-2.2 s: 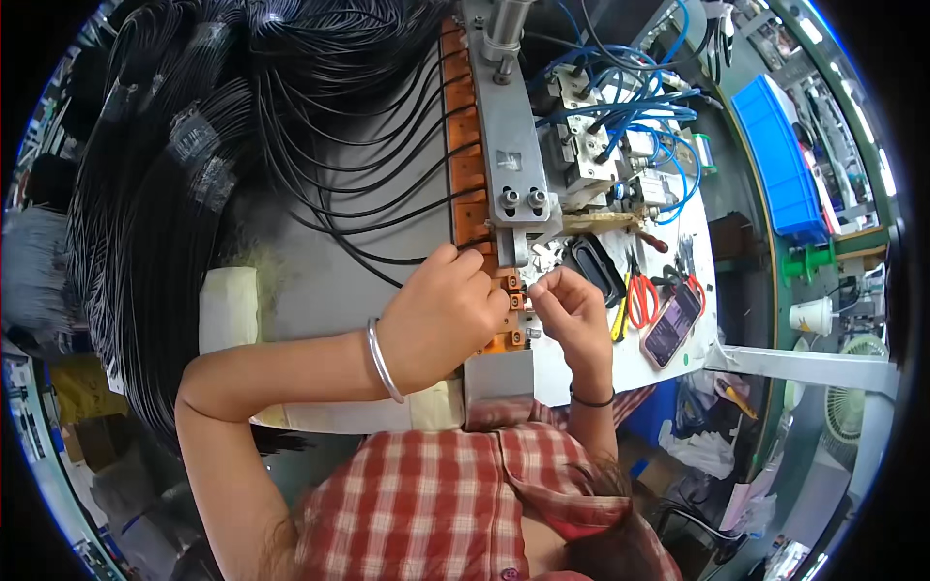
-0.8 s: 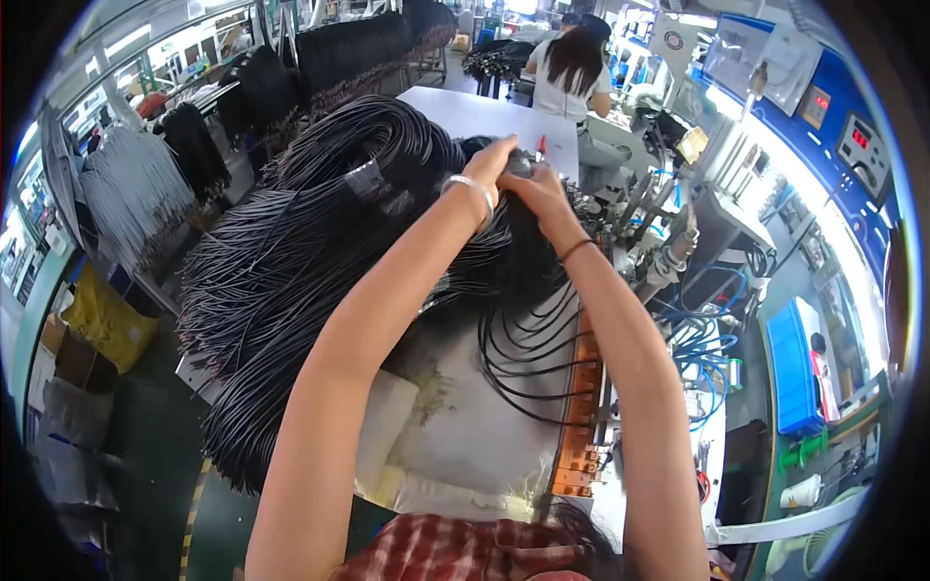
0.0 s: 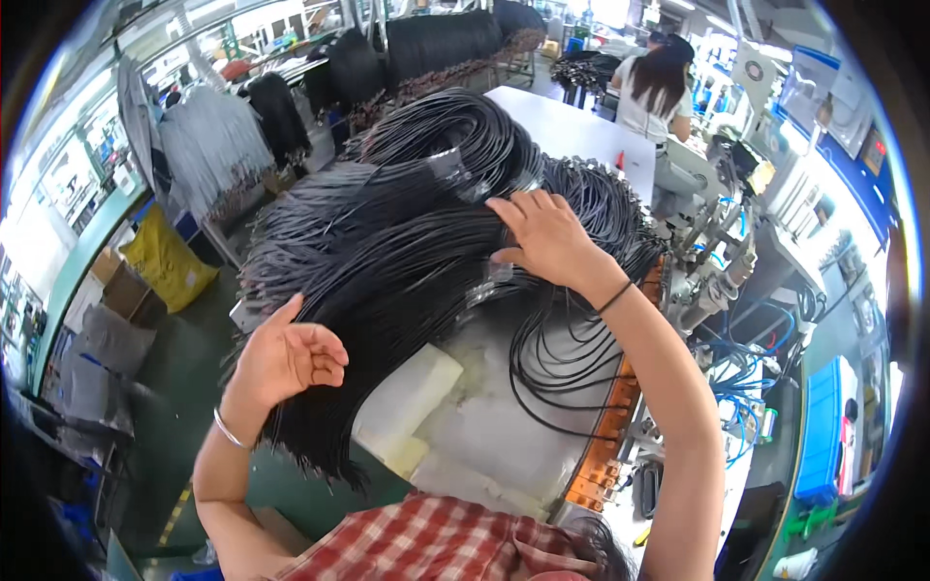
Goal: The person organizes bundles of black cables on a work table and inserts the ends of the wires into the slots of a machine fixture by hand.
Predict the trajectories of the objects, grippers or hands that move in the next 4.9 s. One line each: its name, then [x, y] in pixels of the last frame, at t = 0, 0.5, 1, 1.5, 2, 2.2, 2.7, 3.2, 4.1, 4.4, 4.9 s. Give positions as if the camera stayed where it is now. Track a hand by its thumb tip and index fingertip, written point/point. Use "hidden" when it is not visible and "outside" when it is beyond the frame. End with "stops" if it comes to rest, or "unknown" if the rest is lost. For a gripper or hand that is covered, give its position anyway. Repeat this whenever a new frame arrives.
large taped bundle of black cables: [392, 186] [392, 179] [321, 385] hidden [184, 390] [141, 319] [417, 340] [467, 329] [461, 305] [459, 310] [472, 328]
looped bundle of black cables: [581, 211] [606, 241] stops
left hand: [299, 285]/[329, 319] [447, 191]/[412, 175] [404, 508]/[422, 443] [185, 429]/[246, 299] [219, 36]/[265, 39] outside/[434, 11] [526, 178]/[537, 152] [543, 234]/[540, 235] [532, 182]/[532, 181] [528, 176]/[521, 174] [573, 218]/[535, 185]
right hand: [500, 248]/[498, 203] [506, 257]/[498, 206] [407, 403]/[376, 385] unknown

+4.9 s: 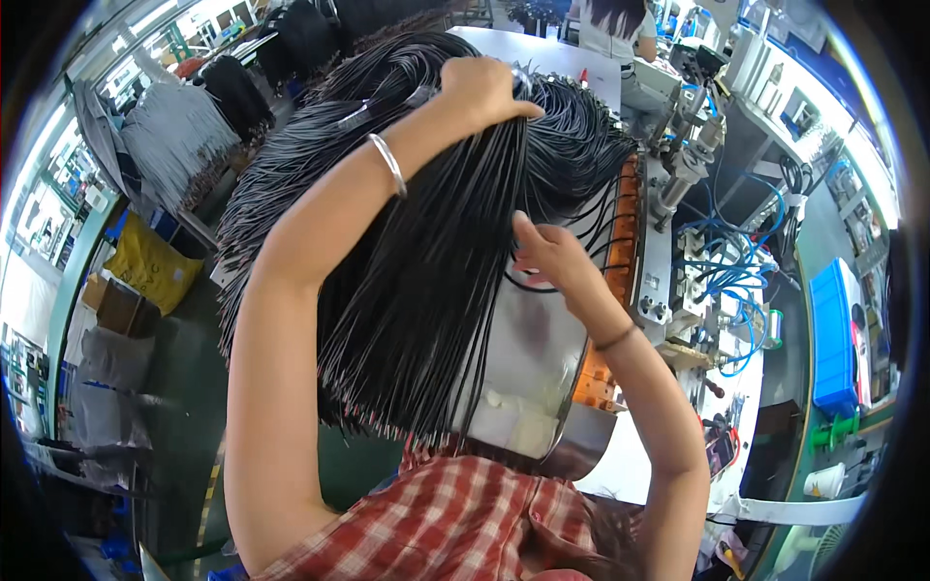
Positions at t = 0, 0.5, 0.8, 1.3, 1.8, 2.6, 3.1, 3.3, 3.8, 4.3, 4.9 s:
large taped bundle of black cables: [443, 240] [437, 214] [442, 209] [445, 192] [454, 191] [424, 192] [444, 157] [443, 140] [441, 102] [441, 168] [407, 209]
small bunch of black cables: hidden hidden hidden hidden [541, 282] [531, 260] [490, 281] [490, 290] [512, 244] [537, 297] [568, 279]
left hand: [526, 113]/[483, 90] [510, 98]/[480, 84] [522, 89]/[509, 74] [439, 252]/[440, 244] [459, 279]/[451, 269] [494, 88]/[488, 76] [510, 94]/[511, 99] [517, 80]/[518, 81] outside [486, 79]/[471, 74] [443, 97]/[415, 84]
right hand: [511, 220]/[517, 245] [512, 244]/[515, 255] [509, 269]/[499, 280] [480, 194]/[480, 198] [516, 309]/[519, 291] [523, 317]/[521, 290] [484, 355]/[500, 314] [488, 353]/[505, 313] [509, 325]/[517, 292] [540, 366]/[541, 339] [597, 393]/[604, 369]

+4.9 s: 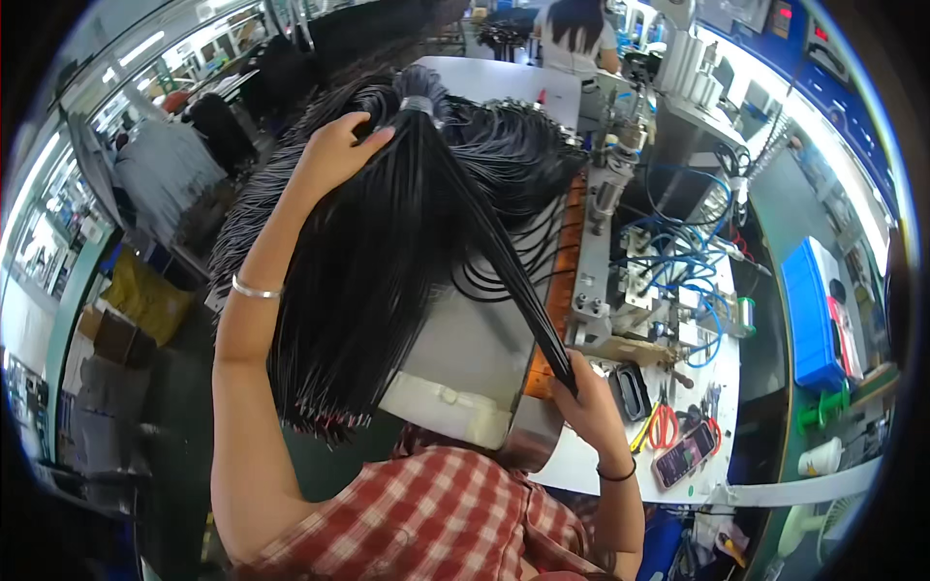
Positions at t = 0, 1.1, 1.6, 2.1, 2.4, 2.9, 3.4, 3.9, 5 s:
large taped bundle of black cables: [378, 232] [376, 240] [384, 199] stops
small bunch of black cables: [516, 283] [517, 287] [526, 318] [518, 301] [503, 300] [488, 299] stops
left hand: [397, 134]/[376, 122] [329, 304]/[308, 277] [513, 309]/[547, 304] [544, 356]/[546, 353] [542, 365]/[554, 362] [521, 364]/[539, 358] stops
right hand: [550, 386]/[556, 364] [552, 387]/[557, 368] [561, 399]/[570, 366] [577, 514]/[600, 474] [621, 497]/[626, 492] [587, 376]/[588, 371] [577, 381]/[577, 379] [584, 382]/[583, 385] [581, 379]/[582, 373]

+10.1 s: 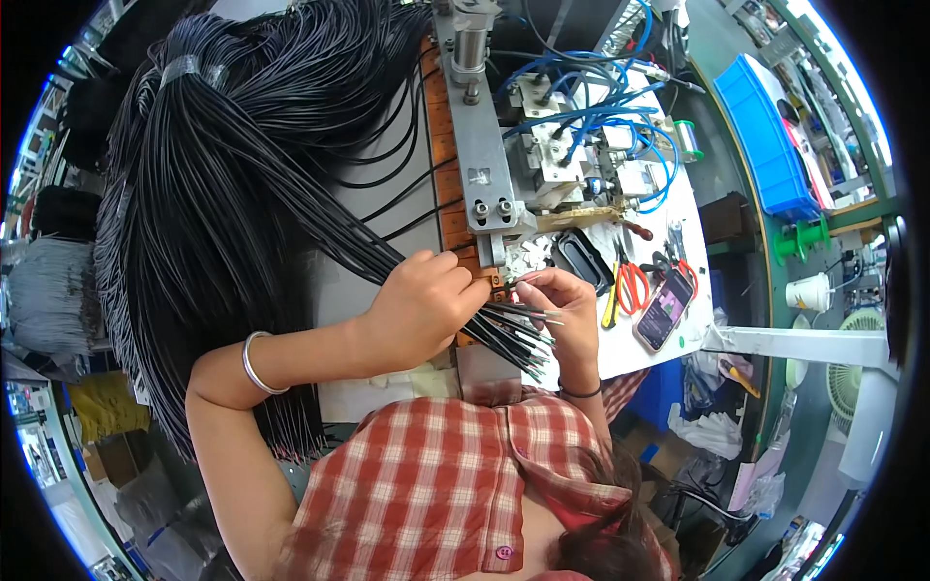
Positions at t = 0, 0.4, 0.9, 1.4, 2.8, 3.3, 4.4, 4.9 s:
right hand: [523, 290]/[519, 282] [512, 301]/[510, 299] [513, 281]/[515, 287] [518, 284]/[517, 278] [518, 277]/[519, 285] [513, 287]/[512, 284] [520, 287]/[513, 281] [518, 294]/[517, 292]

